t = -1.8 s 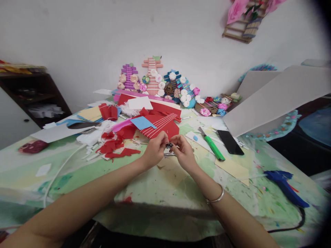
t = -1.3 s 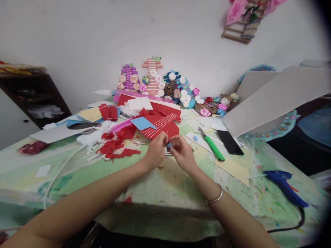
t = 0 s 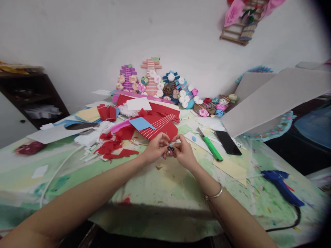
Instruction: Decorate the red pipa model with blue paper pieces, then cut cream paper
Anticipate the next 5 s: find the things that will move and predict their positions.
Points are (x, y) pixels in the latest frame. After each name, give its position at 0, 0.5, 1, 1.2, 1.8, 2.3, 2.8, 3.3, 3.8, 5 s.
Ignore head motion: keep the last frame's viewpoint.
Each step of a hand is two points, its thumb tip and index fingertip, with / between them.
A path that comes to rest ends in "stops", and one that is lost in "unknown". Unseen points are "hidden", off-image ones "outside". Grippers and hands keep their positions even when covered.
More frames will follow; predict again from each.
small blue paper piece: (170, 148) (170, 145) (170, 146) (170, 146) (170, 145) (170, 146) (169, 147) (170, 147) (170, 146) (164, 136)
gold-handled scissors: (169, 154) (169, 154) (169, 154) (169, 154) (169, 154) (169, 154) (169, 154) (169, 154) (169, 154) (180, 155)
left hand: (174, 147)/(168, 141) (166, 149)/(166, 145) (166, 147)/(164, 147) (171, 147)/(165, 146) (171, 144)/(169, 147) (172, 145)/(170, 147) (171, 148)/(169, 146) (172, 148)/(168, 147) (172, 147)/(169, 141) (166, 137)/(163, 138)
right hand: (173, 149)/(173, 143) (175, 152)/(170, 144) (176, 151)/(172, 141) (175, 150)/(171, 140) (175, 147)/(174, 146) (174, 146)/(172, 146) (174, 147)/(169, 148) (171, 146)/(169, 148) (172, 145)/(172, 149) (188, 159)/(186, 159)

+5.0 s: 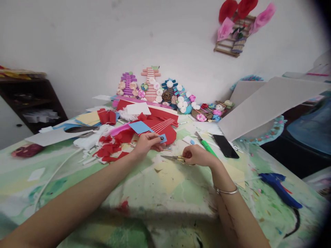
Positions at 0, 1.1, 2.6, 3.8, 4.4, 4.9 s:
small blue paper piece: (163, 138) (165, 140) (164, 141) (161, 144) (159, 146) (158, 147)
gold-handled scissors: (179, 158) (173, 152) stops
left hand: (165, 139)/(162, 141) (167, 140)/(166, 141) (166, 140)/(165, 142) (163, 144)/(162, 143) (161, 145)/(162, 146) (159, 147)/(160, 147)
right hand: (187, 163)/(185, 162) (162, 152)/(172, 154) (163, 152)/(171, 155) (163, 154)/(172, 156) (163, 156)/(172, 156) (163, 158)/(172, 156)

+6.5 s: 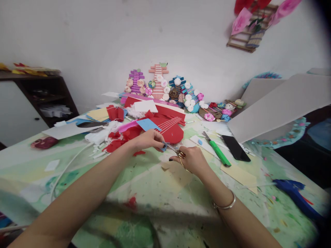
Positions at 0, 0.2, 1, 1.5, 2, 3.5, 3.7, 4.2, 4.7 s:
small blue paper piece: (164, 148) (164, 148) (174, 155) (176, 146) (174, 142) (173, 138) stops
gold-handled scissors: (179, 153) (179, 153) (183, 151) (185, 149) (184, 149) (180, 150) stops
left hand: (166, 147)/(167, 148) (166, 148)/(166, 148) (173, 160)/(174, 159) (178, 148)/(174, 148) (177, 142)/(174, 143) (174, 139)/(173, 139) stops
right hand: (170, 158)/(180, 157) (171, 158)/(180, 157) (175, 149)/(174, 150) (178, 149)/(178, 152) (176, 148)/(181, 153) (175, 150)/(178, 150) (175, 150)/(178, 151) stops

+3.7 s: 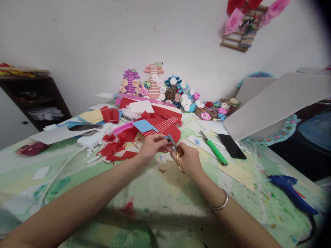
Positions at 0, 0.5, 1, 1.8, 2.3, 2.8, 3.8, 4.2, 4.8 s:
small blue paper piece: (170, 139) (170, 139) (170, 139) (169, 140) (168, 141) (165, 141) (164, 145) (166, 146) (164, 148)
left hand: (171, 140)/(170, 140) (172, 141)/(170, 141) (171, 141)/(171, 141) (170, 141)/(167, 142) (169, 142)/(167, 142) (168, 143)/(165, 143) (166, 145)/(165, 146) (167, 147)/(167, 147) (166, 148)/(166, 148)

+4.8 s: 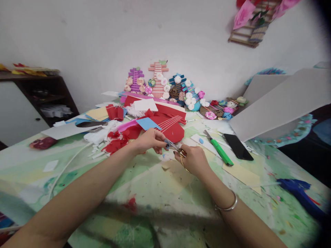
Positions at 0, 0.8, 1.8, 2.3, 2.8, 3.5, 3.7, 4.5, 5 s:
small blue paper piece: (167, 146) (166, 146) (165, 146) (166, 145) (167, 139) (171, 144) stops
left hand: (169, 146)/(169, 147) (168, 147)/(167, 148) (167, 148)/(167, 149) (167, 148)/(166, 149) (167, 139)/(167, 140) (171, 147)/(173, 145) (169, 147)/(174, 145) stops

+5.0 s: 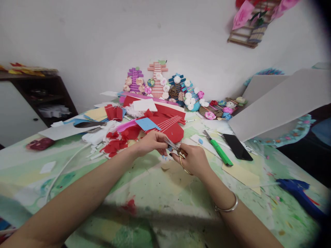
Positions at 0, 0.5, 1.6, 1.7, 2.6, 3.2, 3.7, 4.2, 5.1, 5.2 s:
small blue paper piece: (169, 147) (169, 147) (168, 138) (168, 138) (193, 139) (193, 141) hidden hidden hidden hidden
gold-handled scissors: (179, 152) (180, 152) (183, 154) (180, 157) (195, 166) stops
blue paper sheet: (147, 124) (147, 124) (147, 124) (147, 124) (147, 123) (146, 130) (134, 128) (114, 126) stops
red pipa model: (168, 127) (168, 127) (168, 127) (168, 127) (168, 127) (168, 127) (168, 127) (168, 128) (191, 126) (191, 127)
left hand: (167, 149)/(173, 147) (167, 149)/(173, 147) (167, 135)/(166, 139) (167, 135)/(167, 138) (158, 127)/(160, 123) (152, 129)/(149, 125) unknown
right hand: (173, 154)/(179, 154) (174, 154)/(180, 155) (184, 160)/(182, 158) (184, 159)/(179, 156) (196, 140)/(193, 138) (197, 142)/(193, 139) (201, 143)/(195, 142) (199, 144)/(195, 140) (212, 131)/(206, 134) (217, 131)/(209, 136)

